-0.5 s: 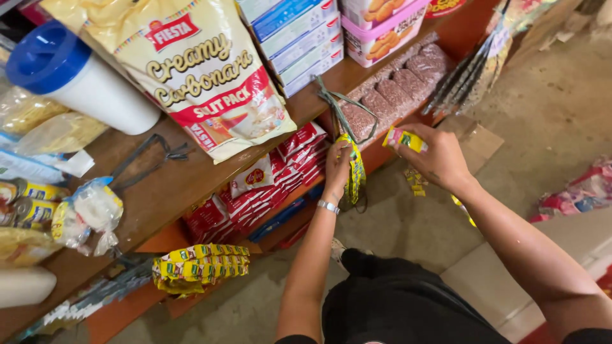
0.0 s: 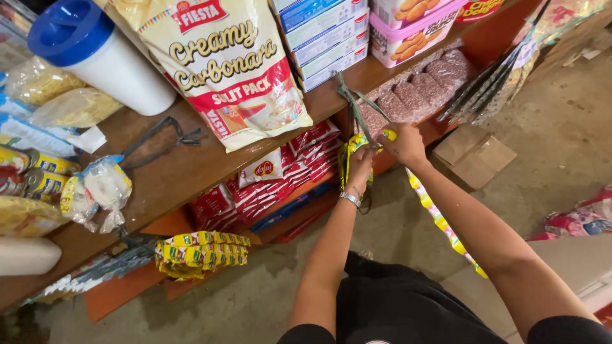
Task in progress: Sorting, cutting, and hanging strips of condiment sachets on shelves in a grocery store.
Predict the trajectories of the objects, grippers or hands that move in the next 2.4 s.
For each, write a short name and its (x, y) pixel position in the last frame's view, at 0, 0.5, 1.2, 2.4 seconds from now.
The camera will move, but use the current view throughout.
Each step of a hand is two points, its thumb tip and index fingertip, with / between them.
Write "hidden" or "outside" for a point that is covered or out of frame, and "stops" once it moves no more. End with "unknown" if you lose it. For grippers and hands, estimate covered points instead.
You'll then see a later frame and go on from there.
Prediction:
long strip of yellow condiment sachets: (428, 204) (383, 178) (376, 189) (373, 157)
left hand: (374, 148)/(377, 150) (369, 156)/(370, 140) (362, 151)/(367, 145) (370, 170)/(358, 157)
right hand: (379, 137)/(384, 128) (372, 148)/(370, 146) (382, 198)/(374, 188) (374, 131)/(383, 132)

